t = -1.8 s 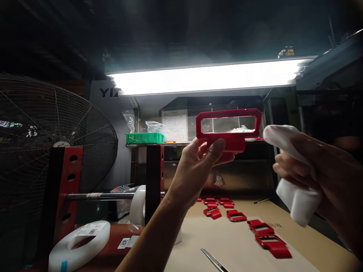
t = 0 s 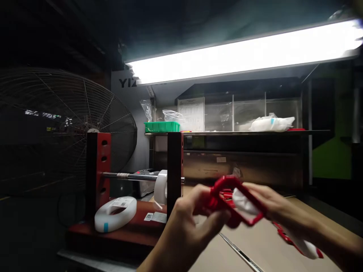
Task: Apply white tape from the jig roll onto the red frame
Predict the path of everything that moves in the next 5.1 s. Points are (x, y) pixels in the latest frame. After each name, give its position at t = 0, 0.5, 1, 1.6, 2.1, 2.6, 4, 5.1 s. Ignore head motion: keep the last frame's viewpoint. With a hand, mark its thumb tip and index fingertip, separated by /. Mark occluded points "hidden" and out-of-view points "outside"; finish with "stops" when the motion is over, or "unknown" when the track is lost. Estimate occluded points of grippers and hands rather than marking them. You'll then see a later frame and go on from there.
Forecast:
red plastic frame: (237, 201) (178, 243) (138, 271) (141, 232) (151, 227) (157, 228) hidden (156, 231)
white wiping cloth: (272, 221) (174, 236) stops
right hand: (242, 192)/(247, 205) (195, 227)/(194, 223) (171, 208)/(172, 222) (156, 210)/(163, 221) (152, 232)/(161, 245) (155, 245)/(162, 260) (158, 249)/(169, 259) unknown

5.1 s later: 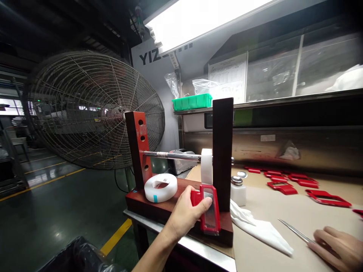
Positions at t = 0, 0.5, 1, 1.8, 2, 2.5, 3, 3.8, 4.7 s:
red plastic frame: (208, 209) (207, 208) (206, 211) (206, 213) (203, 213) (204, 225) (207, 230) (221, 247) (197, 206)
slim metal knife: hidden (296, 211) (228, 188) (220, 189) (225, 190) (278, 231) (288, 248) (304, 250) (304, 250)
left hand: (211, 197)/(200, 198) (204, 186)/(196, 200) (201, 187)/(195, 202) (202, 187)/(196, 202) (198, 189)/(192, 203) (204, 199)/(194, 213) (218, 208)/(198, 215) (209, 207)/(205, 230) (186, 195)/(187, 189)

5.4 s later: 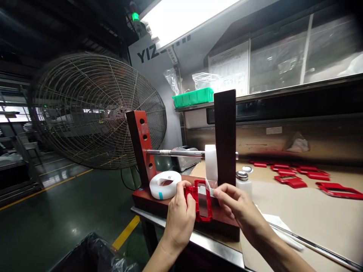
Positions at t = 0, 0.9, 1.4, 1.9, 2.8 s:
red plastic frame: (201, 201) (213, 206) stops
left hand: (189, 192)/(193, 187) (211, 196)/(200, 193) (211, 196)/(198, 191) (210, 195)/(198, 191) (197, 189)/(201, 193)
right hand: (213, 188)/(219, 200) (218, 226)/(234, 244) (219, 224)/(233, 244) (218, 224)/(233, 247) (224, 229)/(216, 230)

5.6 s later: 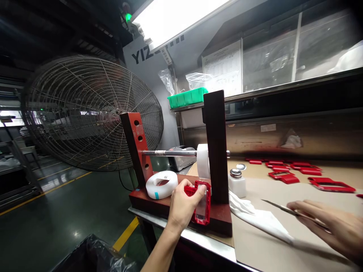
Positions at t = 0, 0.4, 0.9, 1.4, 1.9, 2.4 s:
red plastic frame: (201, 202) (200, 202) (198, 203) (197, 204) (201, 216) (220, 239)
slim metal knife: (295, 213) (242, 185) (216, 184) (215, 185) (252, 209) (288, 231)
left hand: (204, 185)/(193, 194) (204, 185)/(191, 193) (201, 187)/(189, 194) (199, 187)/(188, 195) (205, 197)/(191, 206) (203, 198)/(207, 217)
right hand: (298, 215)/(289, 210) (252, 191)/(242, 184) (228, 182)/(219, 184) (228, 186)/(217, 187) unknown

